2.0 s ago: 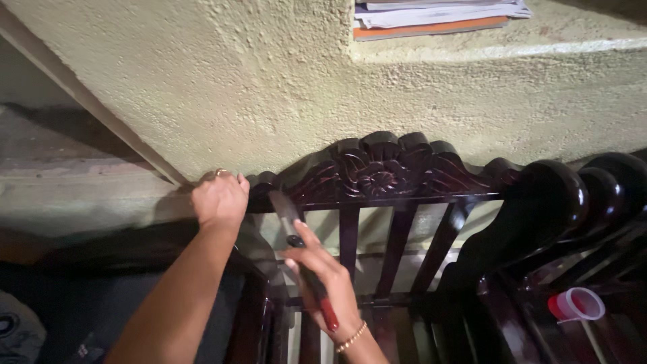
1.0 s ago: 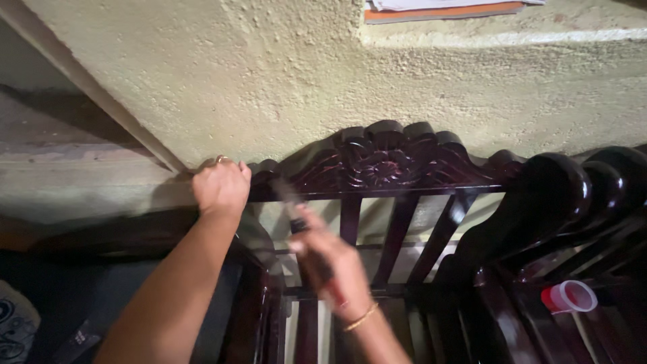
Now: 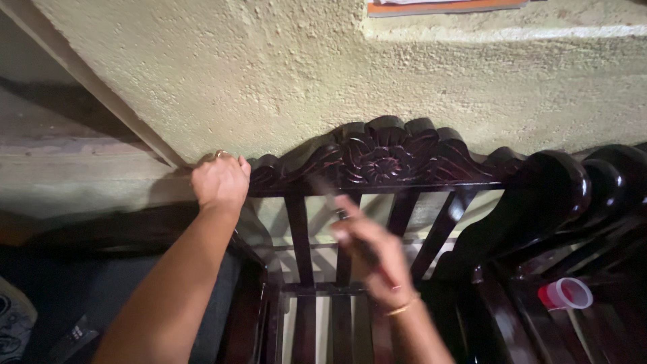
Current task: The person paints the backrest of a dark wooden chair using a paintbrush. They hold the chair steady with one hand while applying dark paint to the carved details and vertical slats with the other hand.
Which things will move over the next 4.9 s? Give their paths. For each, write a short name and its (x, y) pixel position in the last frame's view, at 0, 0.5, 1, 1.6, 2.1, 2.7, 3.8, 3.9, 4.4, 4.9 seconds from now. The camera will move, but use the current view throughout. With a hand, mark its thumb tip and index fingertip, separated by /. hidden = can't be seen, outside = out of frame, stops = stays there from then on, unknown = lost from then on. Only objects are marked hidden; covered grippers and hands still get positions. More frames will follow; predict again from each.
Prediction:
paintbrush with black and red handle: (352, 229) (584, 208) (575, 247) (516, 272) (472, 290) (455, 212) (423, 184) (416, 181) (377, 210) (362, 222)
left hand: (241, 157)/(227, 173) (241, 157)/(228, 170) (237, 159)/(224, 178) (240, 160)/(226, 174) (239, 159)/(226, 172) (241, 157)/(229, 172) (245, 155)/(233, 169) (245, 154)/(232, 166) (324, 211)/(311, 218) (346, 235)/(371, 262)
right hand: (342, 241)/(337, 234) (561, 199)/(566, 192) (549, 230)/(549, 231) (497, 258)/(495, 260) (463, 277)/(468, 283) (444, 207)/(464, 186) (413, 185)/(424, 155) (406, 185)/(412, 155) (382, 223)/(369, 182) (363, 235)/(346, 197)

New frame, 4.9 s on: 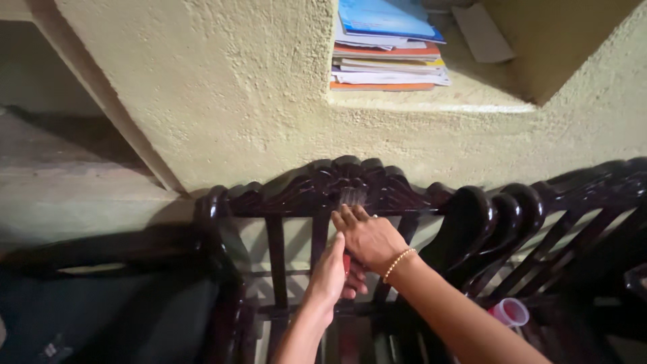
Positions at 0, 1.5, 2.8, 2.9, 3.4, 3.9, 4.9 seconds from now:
paintbrush with black and red handle: (350, 229) (360, 187) (331, 148) (317, 147) (294, 160) (258, 189) (354, 175)
left hand: (337, 237)/(357, 260) (364, 190)/(352, 200) (341, 136)/(335, 146) (326, 137)/(323, 145) (302, 153)/(297, 159) (270, 179)/(263, 178) (356, 189)/(362, 172)
right hand: (350, 239)/(336, 209) (480, 200)/(496, 194) (480, 206)/(496, 200) (480, 206)/(497, 201) (480, 205)/(496, 201) (476, 203)/(486, 201) (481, 192)/(482, 195)

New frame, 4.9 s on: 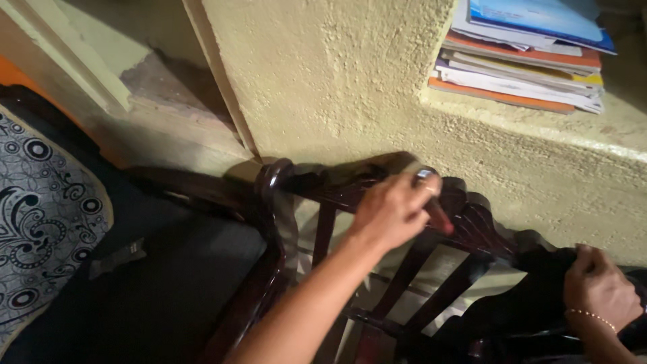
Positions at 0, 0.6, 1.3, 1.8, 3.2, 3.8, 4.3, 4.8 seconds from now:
paintbrush with black and red handle: (425, 188) (320, 176) (375, 196) (391, 215) (391, 230) (281, 201) (474, 264) (322, 225)
left hand: (423, 204)/(435, 188) (333, 168)/(331, 170) (385, 191)/(381, 181) (399, 214)/(394, 214) (404, 220)/(410, 236) (290, 189)/(297, 206) (489, 262)/(476, 264) (332, 221)/(332, 219)
right hand: (583, 253)/(583, 257) (582, 253)/(578, 253) (584, 253)/(580, 257) (592, 251)/(590, 257) (588, 258)/(590, 268) (590, 258)/(594, 267) stops

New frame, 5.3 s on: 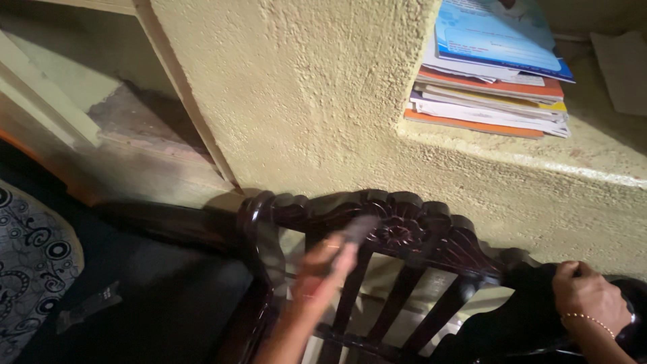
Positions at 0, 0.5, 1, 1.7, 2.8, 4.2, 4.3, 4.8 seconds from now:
paintbrush with black and red handle: (341, 253) (401, 193) (310, 190) (546, 281) (485, 242) (335, 203) (387, 209) (387, 218)
left hand: (345, 250)/(347, 252) (411, 185)/(407, 214) (319, 181)/(324, 209) (538, 290)/(521, 281) (464, 233)/(467, 224) (347, 198)/(340, 208) (388, 205)/(386, 211) (404, 205)/(403, 220)
right hand: (571, 265)/(577, 272) (573, 269)/(578, 278) (578, 267)/(582, 275) (572, 265)/(574, 275) (543, 266)/(558, 266) (536, 259)/(557, 264) (536, 257)/(558, 263) (540, 259)/(562, 266)

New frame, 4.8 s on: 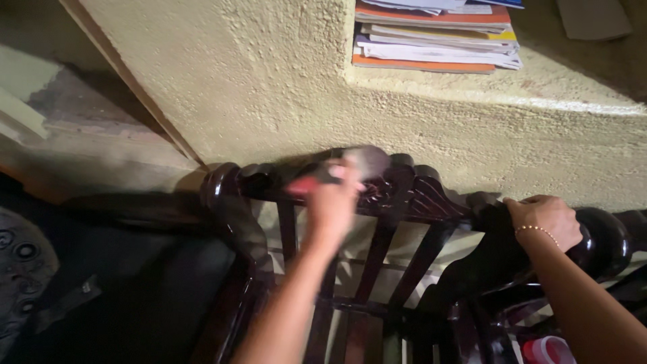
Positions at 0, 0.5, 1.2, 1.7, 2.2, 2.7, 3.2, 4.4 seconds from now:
paintbrush with black and red handle: (337, 173) (328, 171) (309, 204) (338, 237) (289, 239) (405, 240) (222, 210) (399, 247)
left hand: (351, 158)/(355, 174) (334, 155)/(338, 179) (313, 197)/(313, 215) (345, 222)/(347, 241) (294, 223)/(297, 237) (402, 223)/(396, 231) (238, 199)/(246, 210) (399, 238)/(395, 243)

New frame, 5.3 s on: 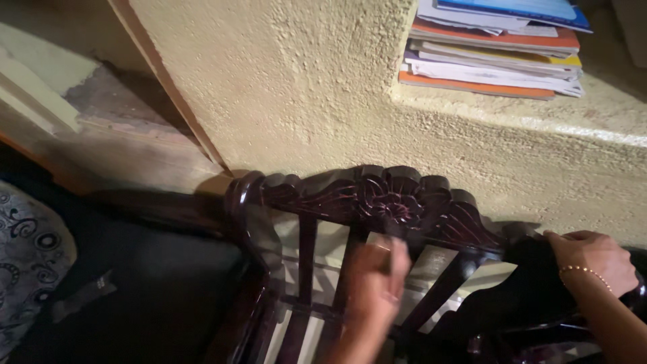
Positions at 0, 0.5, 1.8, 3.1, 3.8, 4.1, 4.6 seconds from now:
paintbrush with black and red handle: (388, 257) (279, 238) (451, 260) (373, 229) (409, 249) (370, 258) (310, 251)
left hand: (394, 240)/(398, 259) (300, 227)/(303, 230) (457, 247)/(449, 251) (375, 228)/(376, 223) (262, 185)/(242, 174) (263, 184)/(248, 174) (268, 168)/(258, 179)
right hand: (548, 237)/(574, 245) (550, 237)/(573, 244) (547, 237)/(570, 245) (374, 245)/(382, 219) (402, 251)/(408, 239) (366, 262)/(371, 252) (307, 261)/(309, 245)

